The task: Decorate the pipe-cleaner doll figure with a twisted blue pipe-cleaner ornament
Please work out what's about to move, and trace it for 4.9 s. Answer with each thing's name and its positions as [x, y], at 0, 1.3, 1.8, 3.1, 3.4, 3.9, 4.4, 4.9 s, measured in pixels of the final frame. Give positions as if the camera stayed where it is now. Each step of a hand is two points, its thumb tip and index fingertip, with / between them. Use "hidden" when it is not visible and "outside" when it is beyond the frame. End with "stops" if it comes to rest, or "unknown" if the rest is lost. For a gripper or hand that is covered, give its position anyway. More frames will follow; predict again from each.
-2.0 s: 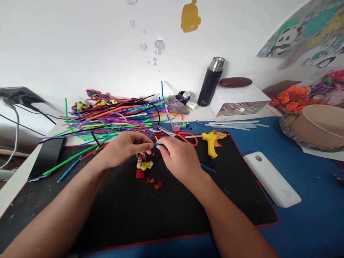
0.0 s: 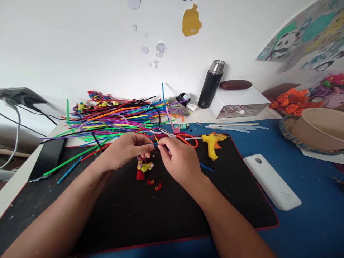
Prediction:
left hand: [159, 150]/[153, 152] [155, 144]/[152, 148] [156, 145]/[152, 149] [153, 143]/[151, 150] [156, 151]/[152, 153] [150, 135]/[151, 143] [152, 145]/[154, 145] [154, 145]/[154, 145]

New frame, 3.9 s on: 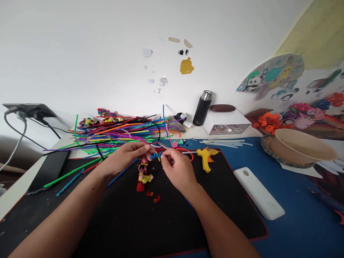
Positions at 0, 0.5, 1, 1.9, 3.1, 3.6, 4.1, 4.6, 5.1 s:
left hand: [154, 148]/[153, 155] [156, 156]/[156, 157] [157, 156]/[155, 157] [157, 155]/[155, 156] [158, 160]/[154, 162] [161, 160]/[156, 162] [163, 158]/[158, 159] [165, 160]/[158, 160] [156, 147]/[155, 155]
right hand: [164, 156]/[162, 160] [163, 157]/[162, 161] [162, 158]/[161, 161] [159, 156]/[160, 160] [157, 158]/[157, 160] [158, 155]/[159, 160] [160, 154]/[161, 157] [160, 153]/[160, 158] [162, 151]/[164, 157]

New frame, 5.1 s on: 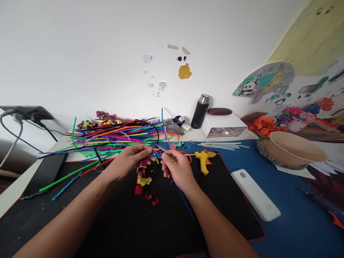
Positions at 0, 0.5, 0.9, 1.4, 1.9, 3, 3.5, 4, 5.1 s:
left hand: [155, 149]/[154, 157] [156, 153]/[154, 156] [153, 149]/[153, 153] [153, 148]/[152, 152] [154, 153]/[154, 152] [153, 150]/[154, 151] [153, 151]/[154, 151] [153, 151]/[154, 152] [159, 160]/[156, 159]

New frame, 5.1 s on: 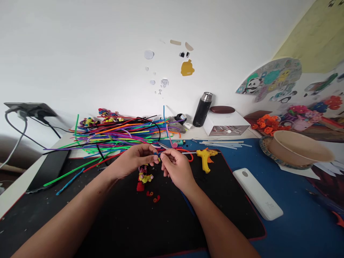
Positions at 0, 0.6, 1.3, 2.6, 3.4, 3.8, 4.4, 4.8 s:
left hand: [161, 158]/[157, 157] [160, 156]/[157, 158] [160, 157]/[157, 159] [160, 154]/[156, 156] [148, 140]/[148, 147] [148, 140]/[149, 147] [157, 156]/[156, 150] [159, 156]/[156, 154]

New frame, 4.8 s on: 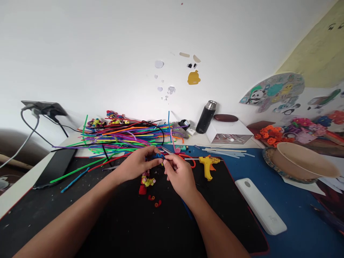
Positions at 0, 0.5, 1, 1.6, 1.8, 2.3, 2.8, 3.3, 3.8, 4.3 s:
left hand: [163, 160]/[160, 159] [165, 157]/[159, 162] [166, 163]/[159, 166] [168, 163]/[160, 167] [167, 163]/[159, 167] [169, 164]/[161, 168] [169, 163]/[163, 164] [166, 162]/[164, 157] [166, 160]/[164, 157] [167, 161]/[163, 162]
right hand: [165, 161]/[162, 160] [164, 161]/[162, 160] [166, 162]/[163, 165] [166, 162]/[164, 165] [166, 162]/[163, 164] [167, 163]/[166, 168] [169, 160]/[168, 165] [170, 159]/[169, 164] [169, 160]/[169, 164] [167, 161]/[166, 164]

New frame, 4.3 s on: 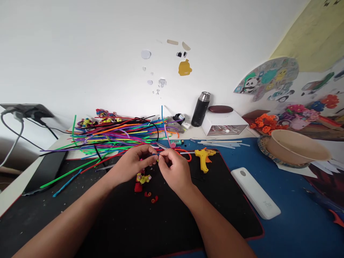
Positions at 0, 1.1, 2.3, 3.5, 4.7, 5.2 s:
left hand: [160, 157]/[156, 159] [158, 152]/[154, 155] [157, 150]/[154, 155] [158, 152]/[153, 157] [157, 155]/[153, 159] [158, 156]/[155, 160]
right hand: [161, 156]/[160, 160] [158, 158]/[155, 157] [159, 158]/[156, 156] [159, 158]/[153, 158] [160, 158]/[155, 160] [161, 157]/[157, 159]

